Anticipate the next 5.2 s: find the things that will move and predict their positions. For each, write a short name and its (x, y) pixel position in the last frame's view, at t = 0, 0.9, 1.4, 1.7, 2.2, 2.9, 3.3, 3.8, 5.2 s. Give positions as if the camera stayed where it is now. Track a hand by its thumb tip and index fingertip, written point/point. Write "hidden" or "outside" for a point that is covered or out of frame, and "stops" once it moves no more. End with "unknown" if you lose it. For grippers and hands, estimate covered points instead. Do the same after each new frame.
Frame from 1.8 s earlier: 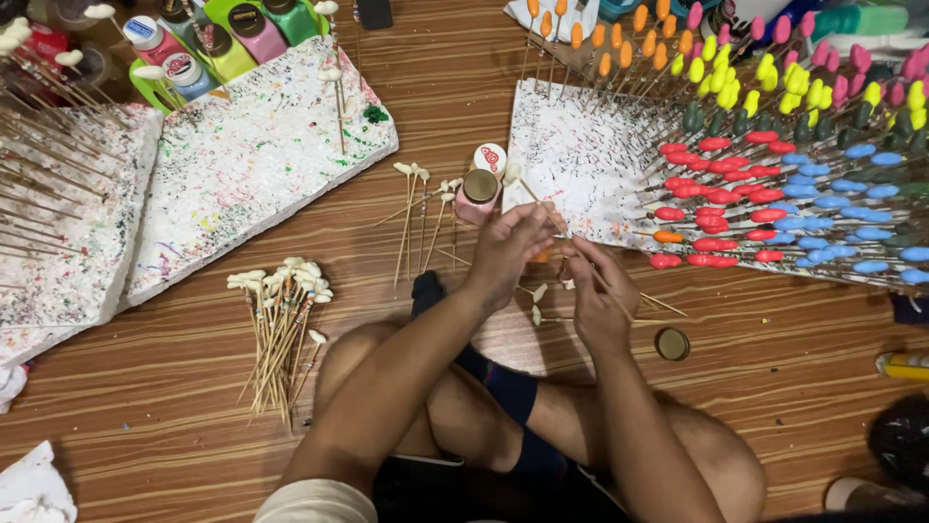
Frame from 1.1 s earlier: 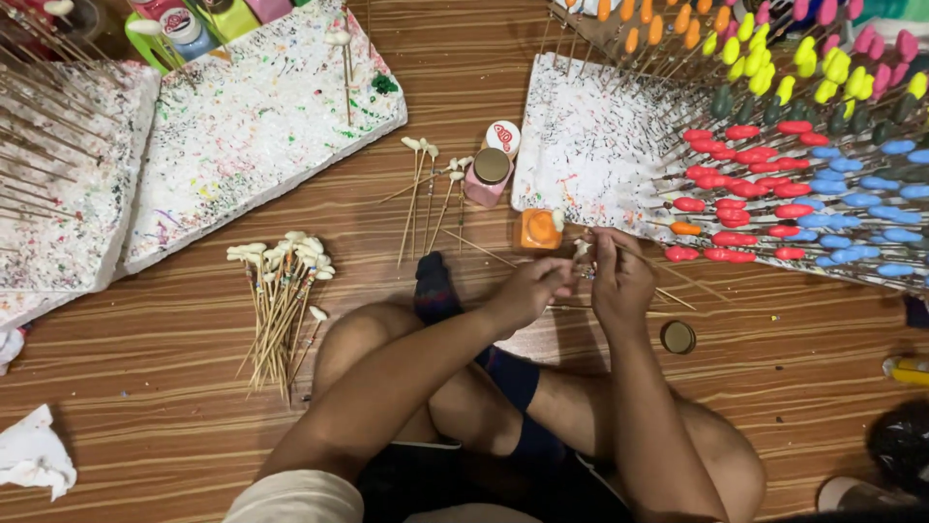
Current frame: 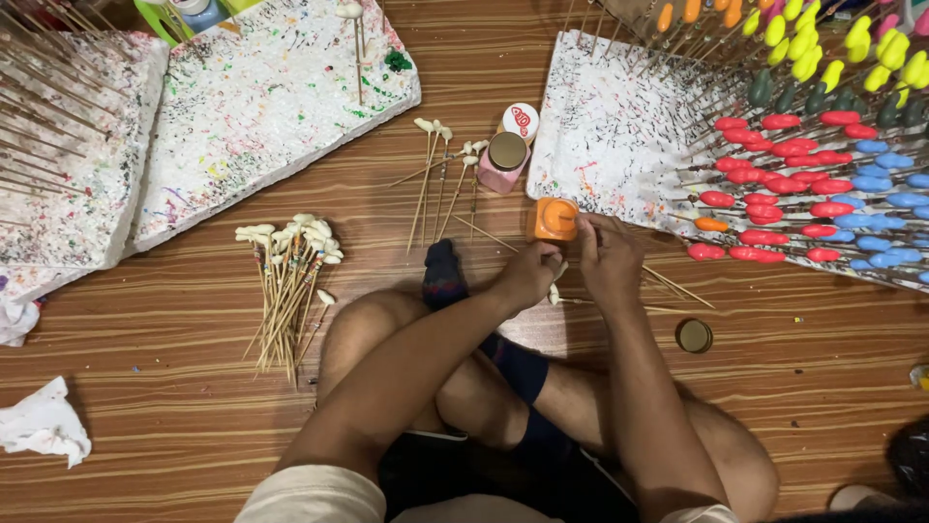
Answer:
wooden skewer with small lure body: (617, 253) (622, 273) (592, 257) stops
left hand: (565, 260)/(566, 258) (588, 234)/(591, 236) (581, 243)/(583, 241) (580, 262)/(570, 271) (548, 239)/(546, 190) (550, 238)/(551, 203) stops
right hand: (583, 223)/(576, 227) (610, 273)/(605, 273) (586, 259)/(580, 231) (583, 259)/(575, 235) (581, 253)/(578, 234) (588, 256)/(585, 234) (583, 257)/(580, 238) stops

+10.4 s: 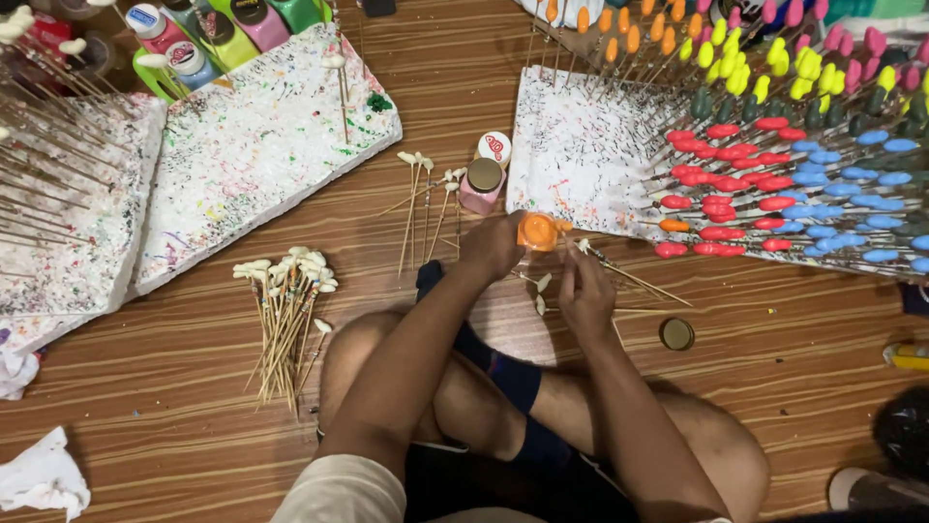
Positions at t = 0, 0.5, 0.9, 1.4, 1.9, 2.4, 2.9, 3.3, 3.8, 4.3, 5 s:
wooden skewer with small lure body: (575, 264) (569, 266) (570, 267) (577, 264) (571, 266) (574, 253) (583, 238) (587, 240) (581, 242) (571, 247) (559, 240)
left hand: (523, 247)/(525, 223) (520, 248)/(525, 225) (520, 249)/(524, 224) (521, 248)/(524, 220) (521, 249)/(524, 223) (525, 249)/(514, 219) (564, 256)/(569, 233) (565, 251)/(557, 231) (569, 257)/(580, 234) (570, 252)/(577, 247) (559, 235)/(561, 224)
right hand: (572, 262)/(567, 250) (561, 267)/(556, 255) (564, 264)/(560, 256) (571, 259)/(570, 248) (565, 264)/(559, 258) (565, 260)/(564, 244) (583, 253)/(585, 238) (590, 261)/(589, 247) (581, 255)/(583, 246) (570, 264)/(576, 247) (565, 282)/(564, 273)

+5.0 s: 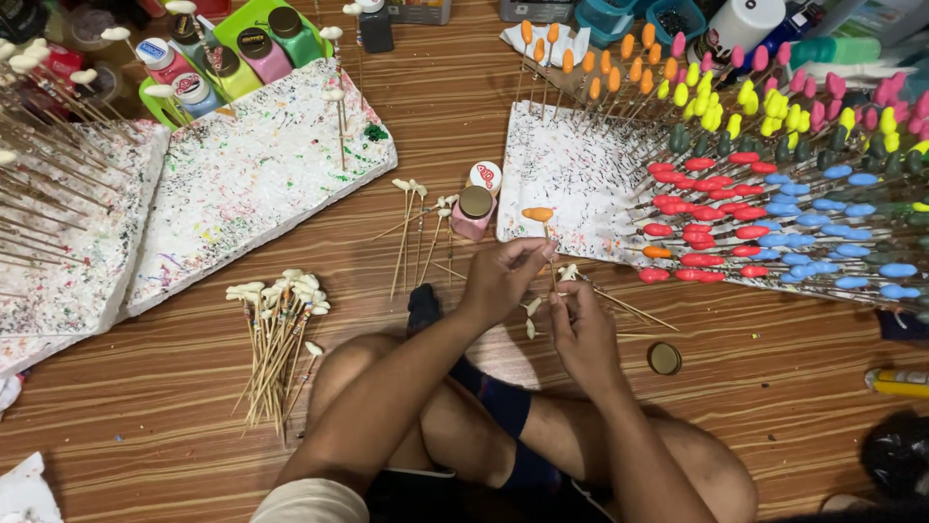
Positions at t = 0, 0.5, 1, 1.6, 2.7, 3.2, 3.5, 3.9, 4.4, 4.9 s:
wooden skewer with small lure body: (550, 259) (582, 295) (581, 292) (566, 202) (594, 58) (593, 61) stops
left hand: (550, 253)/(552, 244) (563, 293)/(567, 284) (566, 293)/(571, 279) (557, 212)/(560, 208) (587, 73)/(591, 69) (582, 81)/(587, 77) (583, 81)/(585, 78) (581, 84)/(584, 79) (543, 141)/(547, 132) (501, 236)/(508, 214)
right hand: (557, 299)/(556, 291) (567, 298)/(567, 298) (577, 294)/(573, 283) (579, 240)/(587, 220) (567, 222)/(581, 204) (568, 223)/(580, 205) (567, 223)/(580, 205) (567, 223)/(581, 205) (573, 236)/(573, 217) (597, 273)/(592, 256)

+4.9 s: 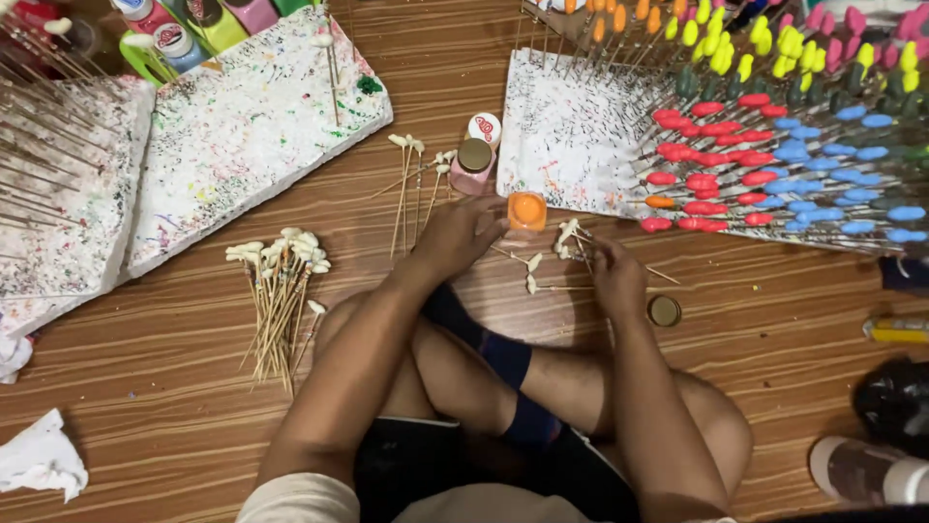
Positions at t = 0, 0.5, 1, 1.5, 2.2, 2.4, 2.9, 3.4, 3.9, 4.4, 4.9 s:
wooden skewer with small lure body: (502, 253) (510, 261) (515, 261) (553, 245) (666, 217) (638, 219) (592, 229) (590, 236) (590, 233) (605, 250) (594, 264)
left hand: (496, 228)/(503, 205) (513, 267)/(509, 257) (510, 277)/(498, 269) (535, 276)/(523, 247) (555, 217)/(561, 198) (532, 226)/(538, 209) (543, 267)/(536, 262) (542, 269)/(539, 264) (540, 271)/(540, 265) (548, 226)/(556, 229) (560, 233)/(563, 234)
right hand: (599, 258)/(595, 241) (589, 268)/(587, 256) (527, 271)/(533, 265) (554, 245)/(551, 246) (688, 220)/(669, 209) (641, 214)/(627, 207) (570, 221)/(561, 216) (567, 225)/(558, 221) (565, 221)/(557, 218) (587, 235)/(574, 228) (595, 266)/(579, 262)

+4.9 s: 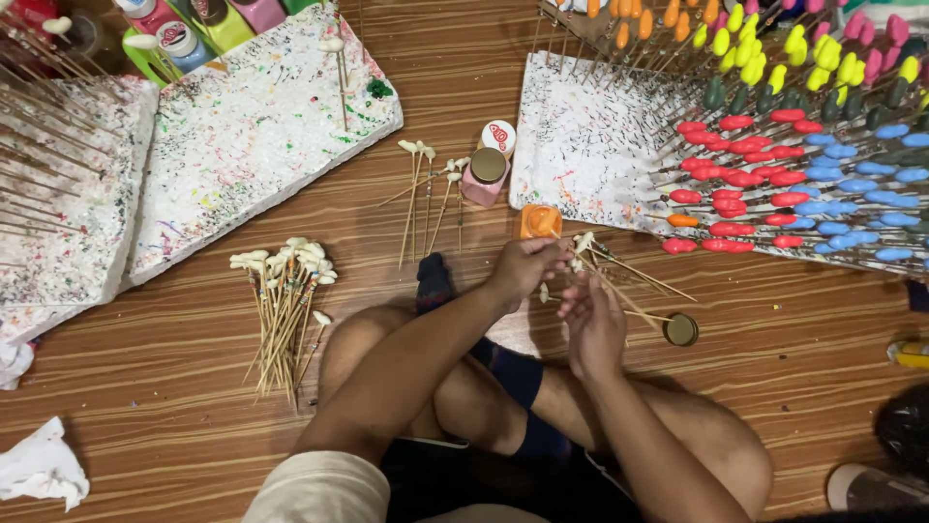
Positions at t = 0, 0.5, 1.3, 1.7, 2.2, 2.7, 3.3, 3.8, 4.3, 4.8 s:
wooden skewer with small lure body: (598, 276) (570, 257) stops
left hand: (563, 243)/(566, 243) (554, 250)/(561, 244) (529, 241)/(526, 204) stops
right hand: (599, 280)/(583, 275) (565, 262)/(560, 236) (571, 261)/(562, 237) (565, 262)/(554, 237) (571, 257)/(562, 234) (564, 263)/(554, 237) (568, 256)/(561, 236) (571, 261)/(563, 233) (567, 264)/(555, 235) (571, 256)/(561, 233)

